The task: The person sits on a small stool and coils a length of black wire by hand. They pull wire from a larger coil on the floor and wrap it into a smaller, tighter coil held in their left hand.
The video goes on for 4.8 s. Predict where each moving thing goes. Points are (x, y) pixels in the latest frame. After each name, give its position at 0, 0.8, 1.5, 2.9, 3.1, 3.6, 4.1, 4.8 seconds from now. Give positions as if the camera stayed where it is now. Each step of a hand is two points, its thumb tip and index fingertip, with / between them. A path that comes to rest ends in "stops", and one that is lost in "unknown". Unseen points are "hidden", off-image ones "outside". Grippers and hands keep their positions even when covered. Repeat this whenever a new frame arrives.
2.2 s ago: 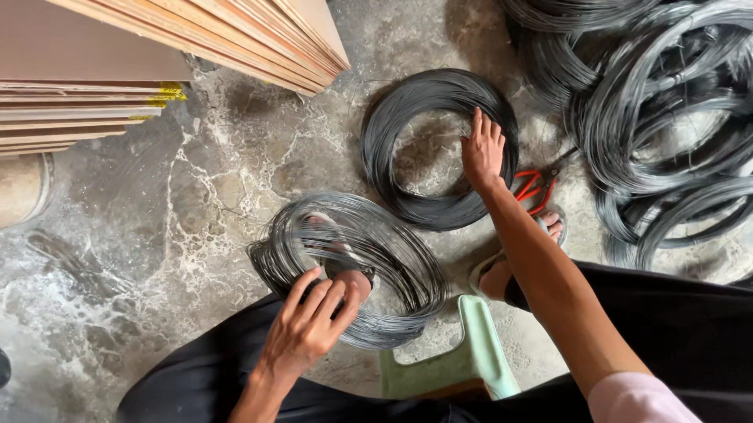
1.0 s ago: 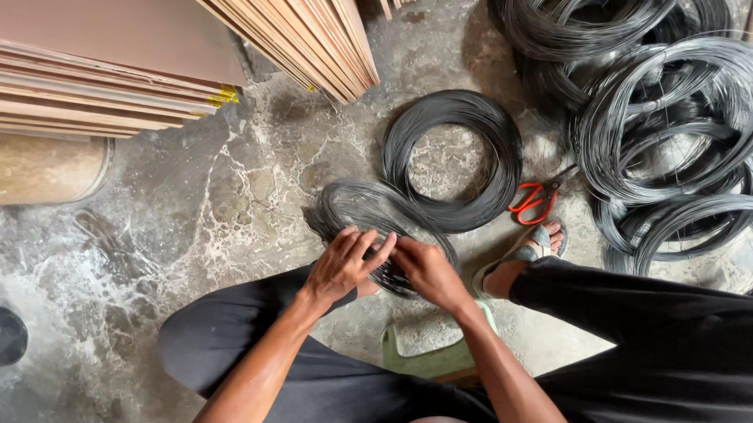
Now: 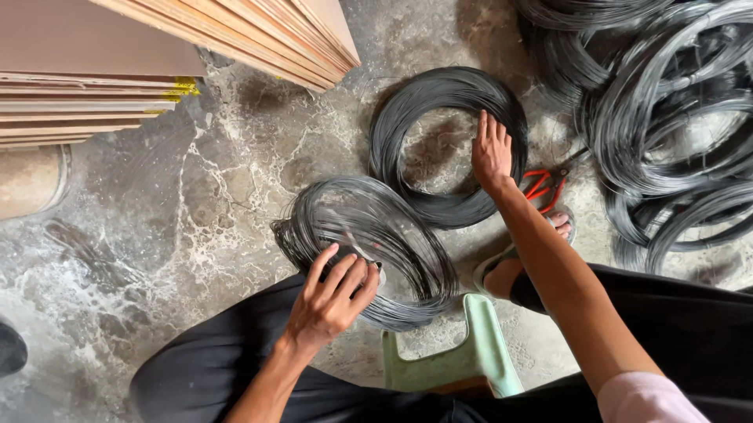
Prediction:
loose coil of dark grey wire: (367, 251) (357, 265) (371, 283) (365, 253) (369, 251) (361, 265) (365, 275) (353, 263)
left hand: (366, 274)/(372, 271) (366, 284)/(362, 275) (368, 286)/(371, 278) (353, 272)/(367, 269) (357, 271)/(369, 268) (362, 280)/(367, 277) (357, 288)/(380, 276) (356, 285)/(362, 277)
right hand: (476, 139)/(485, 111) (416, 216)/(421, 214) (383, 300)/(380, 301) (494, 124)/(497, 115) (501, 124)/(501, 116) (459, 165)/(460, 164) (368, 301)/(371, 300) (471, 146)/(485, 120)

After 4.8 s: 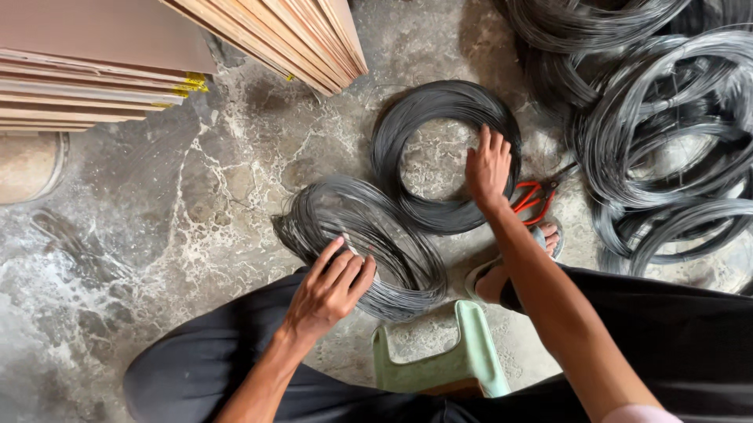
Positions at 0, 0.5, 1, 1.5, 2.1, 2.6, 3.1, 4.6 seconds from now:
loose coil of dark grey wire: (362, 247) (365, 242) (365, 264) (366, 262) (374, 263) (364, 242) (362, 252) (362, 270)
left hand: (364, 267)/(370, 260) (360, 260)/(367, 256) (367, 293)/(363, 271) (360, 277)/(375, 262) (367, 281)/(376, 271) (364, 265)/(369, 259) (360, 269)/(365, 265) (345, 287)/(363, 274)
right hand: (470, 153)/(484, 128) (485, 146)/(491, 147) (427, 203)/(430, 204) (363, 286)/(363, 289) (436, 180)/(470, 143) (475, 148)/(484, 139) (482, 149)/(493, 141) (361, 295)/(361, 292)

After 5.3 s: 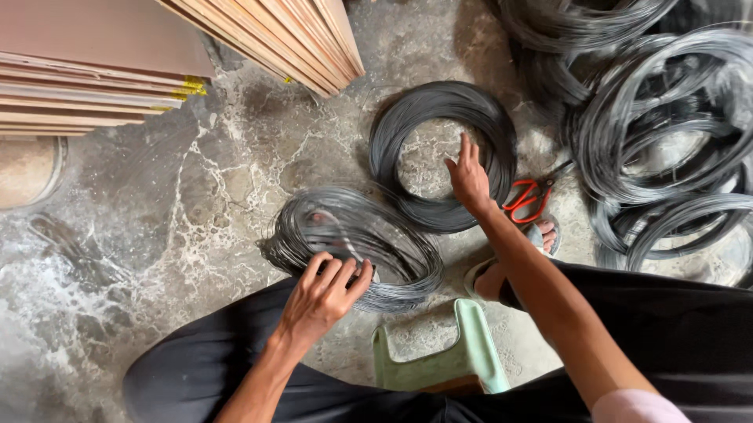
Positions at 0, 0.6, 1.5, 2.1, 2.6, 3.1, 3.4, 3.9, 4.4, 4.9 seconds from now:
loose coil of dark grey wire: (355, 248) (357, 234) (355, 254) (347, 270) (378, 267) (368, 275) (359, 258) (372, 241) (369, 242) (367, 259)
left hand: (356, 269)/(365, 266) (345, 255)/(363, 247) (345, 300)/(355, 276) (355, 286)/(365, 283) (372, 283)/(369, 275) (368, 287)/(370, 280) (366, 283)/(365, 276) (376, 264)/(377, 261) (372, 265)/(373, 262) (377, 285)/(373, 273)
right hand: (447, 161)/(463, 134) (464, 139)/(476, 131) (453, 163)/(459, 164) (432, 207)/(424, 199) (379, 280)/(374, 277) (436, 194)/(475, 148) (467, 166)/(477, 153) (459, 159)/(477, 131) (481, 152)/(486, 149) (437, 197)/(440, 181)

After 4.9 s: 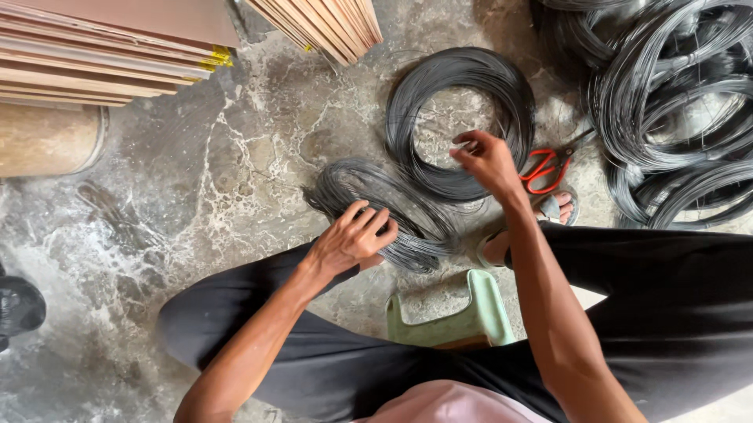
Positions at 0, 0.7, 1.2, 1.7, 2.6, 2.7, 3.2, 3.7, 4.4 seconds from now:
loose coil of dark grey wire: (381, 213) (377, 222) (381, 220) (379, 216) (372, 222) (361, 223) (356, 228) (378, 214) (367, 207)
left hand: (391, 239)/(387, 224) (385, 230)/(379, 226) (376, 228)/(373, 224) (381, 225)/(379, 221) (367, 233)/(368, 225) (355, 232)/(358, 228) (332, 236)/(342, 236) (366, 224)/(372, 218) (374, 214)/(382, 209)
right hand: (452, 156)/(455, 141) (394, 226)/(387, 223) (451, 185)/(504, 134) (407, 216)/(400, 216) (440, 172)/(462, 145) (464, 150)/(466, 152) (453, 162)/(443, 153) (425, 190)/(461, 152) (410, 198)/(401, 195)

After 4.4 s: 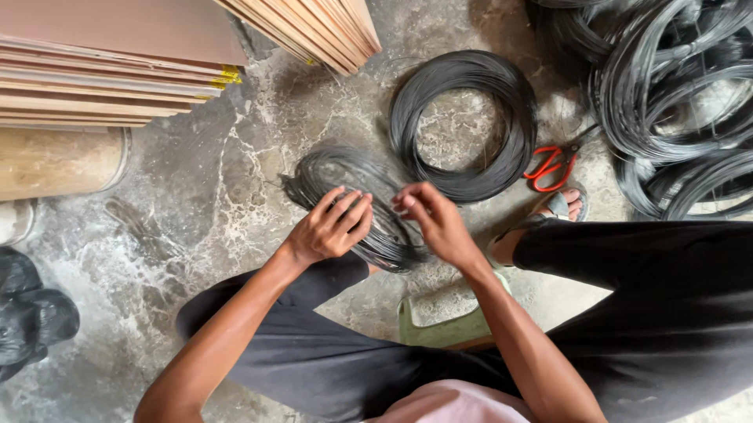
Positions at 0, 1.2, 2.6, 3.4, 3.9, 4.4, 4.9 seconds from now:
loose coil of dark grey wire: (359, 208) (381, 204) (376, 221) (381, 224) (382, 230) (388, 212) (384, 220)
left hand: (365, 214)/(373, 209) (384, 209)/(399, 200) (369, 224)/(372, 219) (374, 232)/(376, 225) (375, 233)/(381, 229) (377, 216)/(376, 216) (377, 225)/(379, 220)
right hand: (402, 198)/(394, 195) (384, 239)/(379, 234) (465, 164)/(485, 159) (451, 180)/(464, 160) (448, 173)/(439, 165) (394, 240)/(385, 232) (458, 160)/(456, 167)

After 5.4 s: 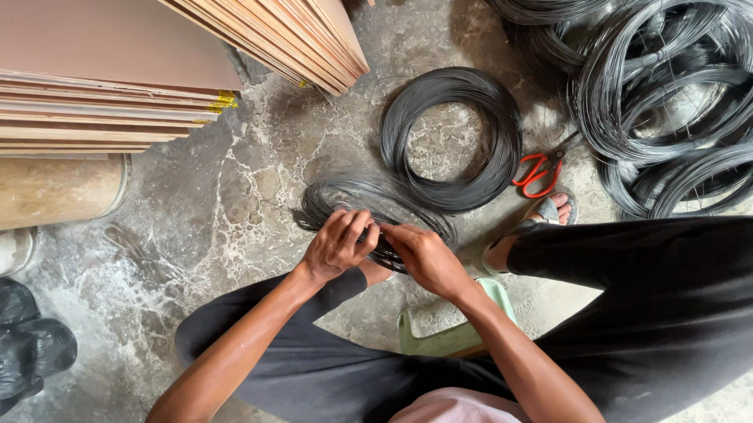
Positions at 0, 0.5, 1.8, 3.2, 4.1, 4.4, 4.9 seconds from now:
loose coil of dark grey wire: (376, 222) (378, 224) (378, 230) (378, 223) (385, 202) (381, 206) (378, 229)
left hand: (370, 225)/(373, 223) (368, 225)/(371, 222) (368, 234)/(372, 229) (373, 228)/(362, 226) (374, 217)/(379, 217) (372, 219)/(378, 218) (373, 239)/(384, 234)
right hand: (388, 241)/(375, 230) (456, 167)/(499, 141) (457, 171)/(456, 171) (475, 166)/(478, 167) (500, 150)/(504, 143) (506, 145)/(512, 142) (421, 199)/(424, 195)

